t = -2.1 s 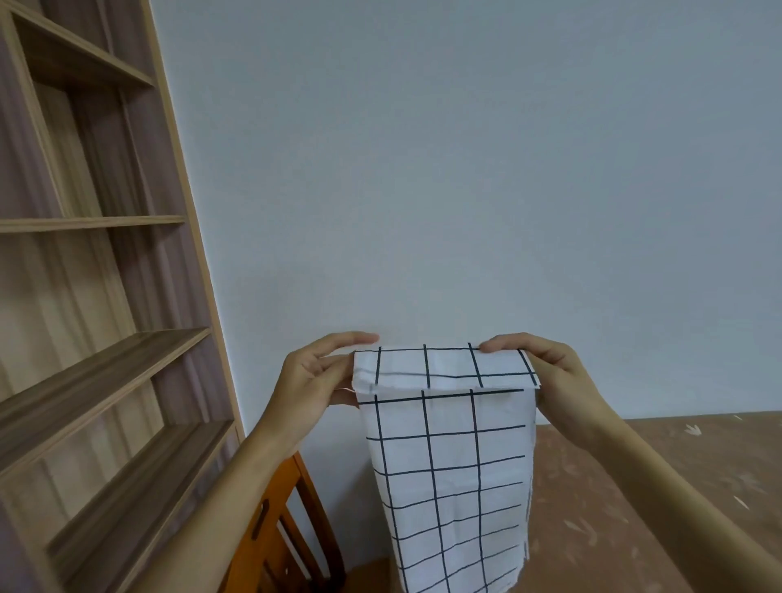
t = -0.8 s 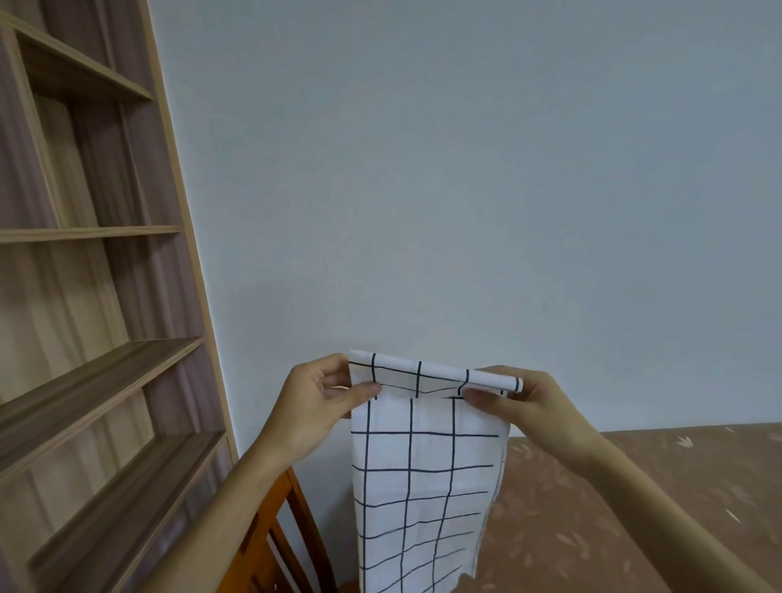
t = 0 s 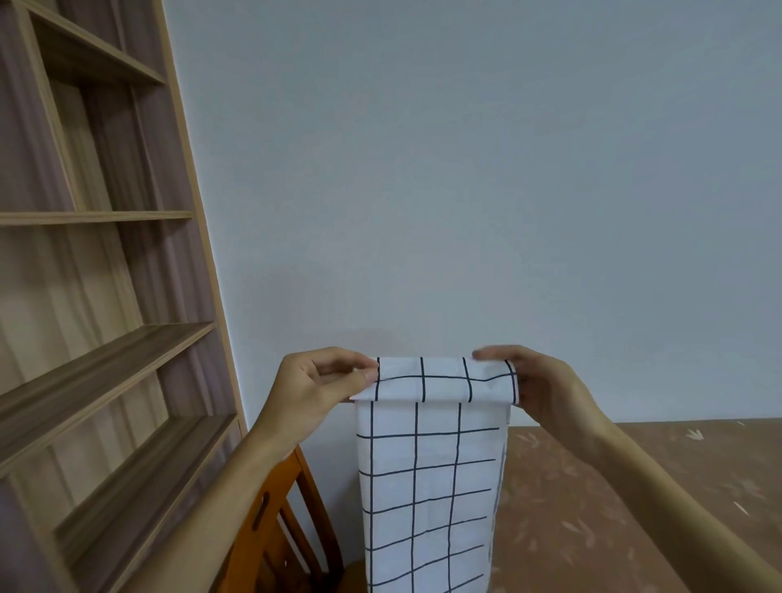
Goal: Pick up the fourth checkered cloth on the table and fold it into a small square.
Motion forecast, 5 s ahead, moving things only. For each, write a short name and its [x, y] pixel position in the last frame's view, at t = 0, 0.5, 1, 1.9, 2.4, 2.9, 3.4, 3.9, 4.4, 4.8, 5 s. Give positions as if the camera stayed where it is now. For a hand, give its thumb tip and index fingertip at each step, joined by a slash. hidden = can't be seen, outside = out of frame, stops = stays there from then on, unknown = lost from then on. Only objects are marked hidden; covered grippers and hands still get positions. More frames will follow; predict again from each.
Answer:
white checkered cloth: [433, 471] [431, 453] [427, 478] [439, 455] [438, 485] [421, 435] [421, 450] [406, 447] [430, 450] [436, 457] [449, 477]
left hand: [368, 371]/[375, 365] [380, 375]/[383, 352] [355, 385]/[380, 378] [386, 402]/[395, 385] [359, 383]/[381, 390] [368, 384]/[370, 362] [354, 369]/[341, 357] [355, 377]/[338, 361] [345, 377]/[379, 388] [383, 423]/[386, 399] [393, 433]/[394, 414]
right hand: [511, 357]/[475, 358] [470, 390]/[461, 377] [498, 383]/[476, 380] [473, 390]/[466, 378] [508, 409]/[476, 398] [466, 391]/[457, 382] [466, 399]/[461, 405] [457, 394]/[446, 387] [495, 399]/[473, 397] [512, 379]/[464, 397] [483, 436]/[471, 438]

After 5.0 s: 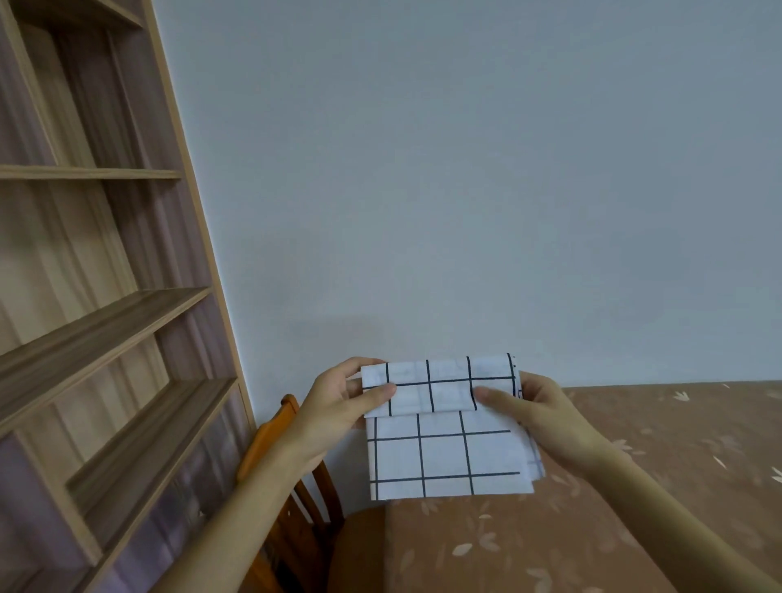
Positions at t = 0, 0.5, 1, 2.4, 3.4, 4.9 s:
white checkered cloth: [446, 427] [468, 460] [467, 454] [457, 542] [446, 499] [415, 490]
left hand: [392, 386]/[393, 369] [388, 421]/[415, 424] [434, 499]/[431, 466] [444, 540]/[446, 519] [434, 507]/[434, 492] [427, 536]/[430, 526]
right hand: [481, 388]/[468, 391] [517, 442]/[497, 435] [549, 485]/[502, 486] [465, 543]/[462, 542] [465, 508]/[462, 493] [472, 537]/[463, 522]

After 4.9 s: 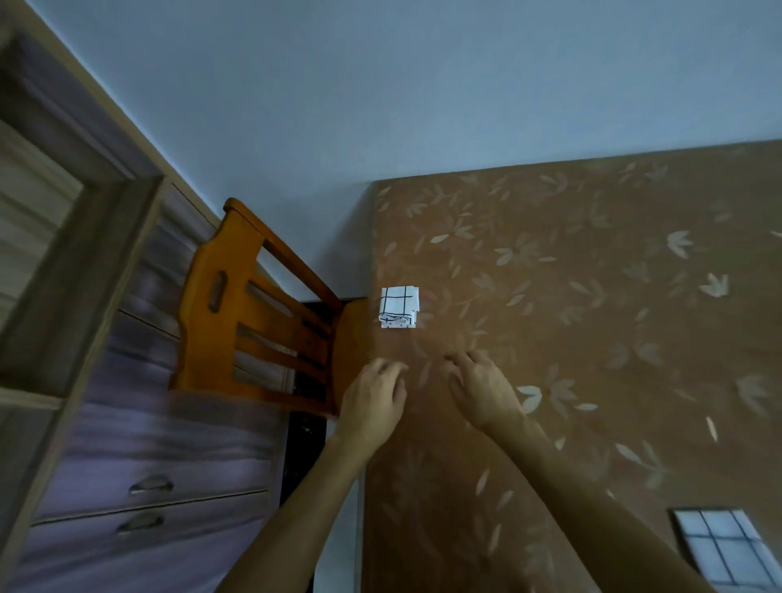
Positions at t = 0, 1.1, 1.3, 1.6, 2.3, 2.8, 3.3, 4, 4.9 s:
white checkered cloth: [728, 550] [728, 550] [728, 550] [728, 548] [708, 578] [724, 590] [713, 580] stops
left hand: [401, 378]/[406, 364] outside outside outside/[720, 553] outside outside outside outside outside
right hand: [456, 375]/[447, 356] outside outside outside/[759, 550] outside outside outside outside outside

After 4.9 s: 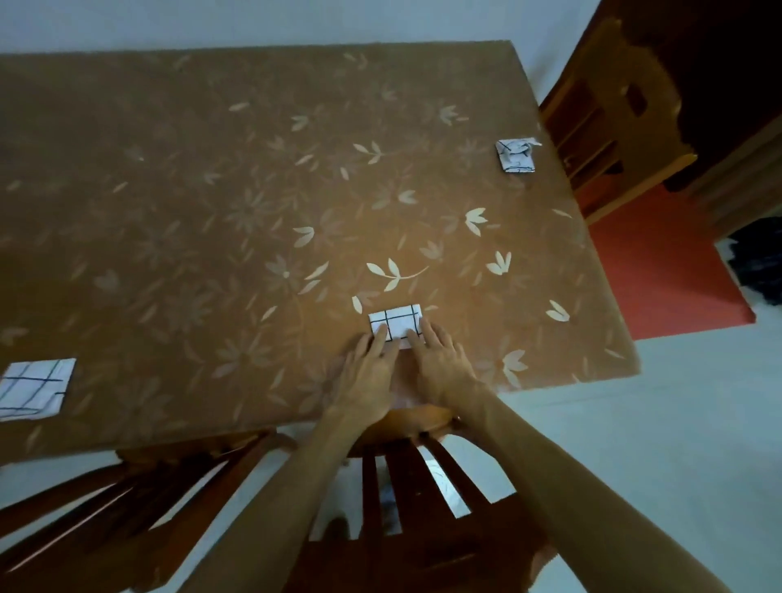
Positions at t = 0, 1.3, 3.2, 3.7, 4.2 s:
white checkered cloth: [397, 326] [398, 348] stops
white checkered cloth: [517, 154] [517, 154] hidden [490, 191] [514, 157]
left hand: [395, 376]/[399, 335] [562, 376]/[562, 370] unknown
right hand: [414, 368]/[411, 327] [636, 357]/[604, 329] unknown

